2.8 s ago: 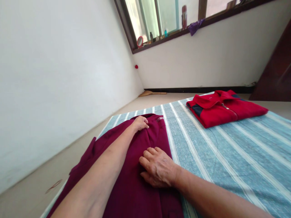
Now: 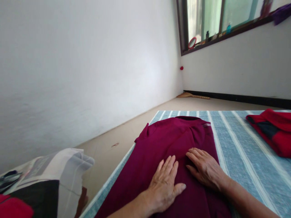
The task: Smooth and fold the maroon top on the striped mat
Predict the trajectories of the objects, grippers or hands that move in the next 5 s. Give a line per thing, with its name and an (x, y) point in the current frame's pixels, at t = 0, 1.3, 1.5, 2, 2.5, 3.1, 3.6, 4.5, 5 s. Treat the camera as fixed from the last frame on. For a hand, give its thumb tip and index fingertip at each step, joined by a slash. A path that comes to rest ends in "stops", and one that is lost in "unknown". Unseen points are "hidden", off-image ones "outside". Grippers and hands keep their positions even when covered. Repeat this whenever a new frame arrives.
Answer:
maroon long-sleeved top: (173, 160) (171, 163) (170, 163) (169, 164) (166, 161) stops
left hand: (184, 186)/(179, 163) outside/(186, 182) outside/(186, 185) outside/(187, 190) (185, 216)/(187, 194) (148, 142)/(150, 141) (151, 139)/(151, 140) (142, 131)/(144, 134) (123, 148)/(123, 152)
right hand: (189, 164)/(185, 156) (190, 164)/(185, 156) (190, 164)/(185, 156) (187, 165)/(184, 157) (176, 187)/(171, 171) (175, 186)/(169, 170) unknown

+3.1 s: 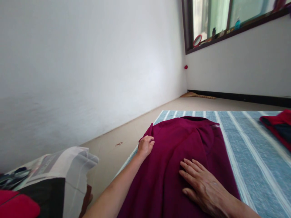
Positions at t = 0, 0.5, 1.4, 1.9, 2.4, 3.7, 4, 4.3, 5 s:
left hand: (153, 142)/(155, 141) (155, 139)/(156, 140) (147, 131)/(149, 134) (127, 147)/(127, 152) (116, 164)/(114, 170) (147, 174)/(149, 175) (148, 173)/(149, 178) (146, 171)/(147, 178) (118, 175)/(120, 172)

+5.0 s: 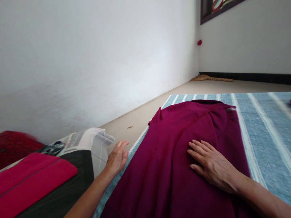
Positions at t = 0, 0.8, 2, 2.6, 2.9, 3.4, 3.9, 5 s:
left hand: (130, 150)/(131, 147) (152, 167)/(152, 169) (149, 165)/(149, 168) (148, 164)/(150, 170) (145, 162)/(147, 168) (154, 164)/(157, 170) (161, 165)/(162, 174) (120, 160)/(123, 160)

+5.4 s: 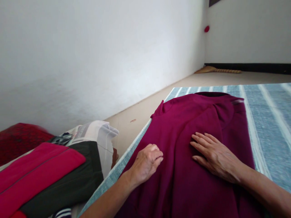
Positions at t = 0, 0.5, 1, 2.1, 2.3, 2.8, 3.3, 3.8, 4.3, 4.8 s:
left hand: (162, 158)/(163, 163) (164, 157)/(163, 165) (157, 154)/(156, 160) (165, 157)/(163, 164) (166, 158)/(165, 163) (144, 148)/(143, 154) unknown

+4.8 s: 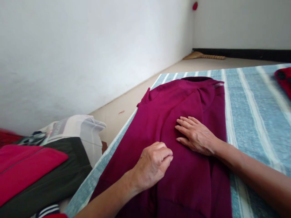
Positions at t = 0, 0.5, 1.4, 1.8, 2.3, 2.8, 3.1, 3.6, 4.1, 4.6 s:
left hand: (171, 155)/(171, 161) (181, 171)/(178, 181) (166, 164)/(167, 173) (169, 169)/(168, 178) (170, 170)/(173, 180) (142, 148)/(143, 155) (121, 141)/(122, 139) (192, 179)/(188, 184) (191, 182)/(192, 190) (180, 167)/(181, 175)

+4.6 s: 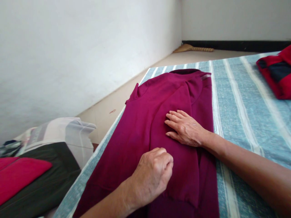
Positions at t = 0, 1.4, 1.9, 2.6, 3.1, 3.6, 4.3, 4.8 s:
maroon long-sleeved top: (162, 122) (162, 122) (162, 122) (159, 118) stops
left hand: (169, 163)/(170, 171) (141, 132)/(142, 122) (145, 133)/(142, 121) (160, 103)/(157, 97) (167, 83)/(159, 80) (163, 81)/(160, 82) (160, 84)/(160, 83) (160, 84)/(160, 84)
right hand: (167, 133)/(165, 124) (165, 135)/(160, 125) (164, 135)/(160, 125) stops

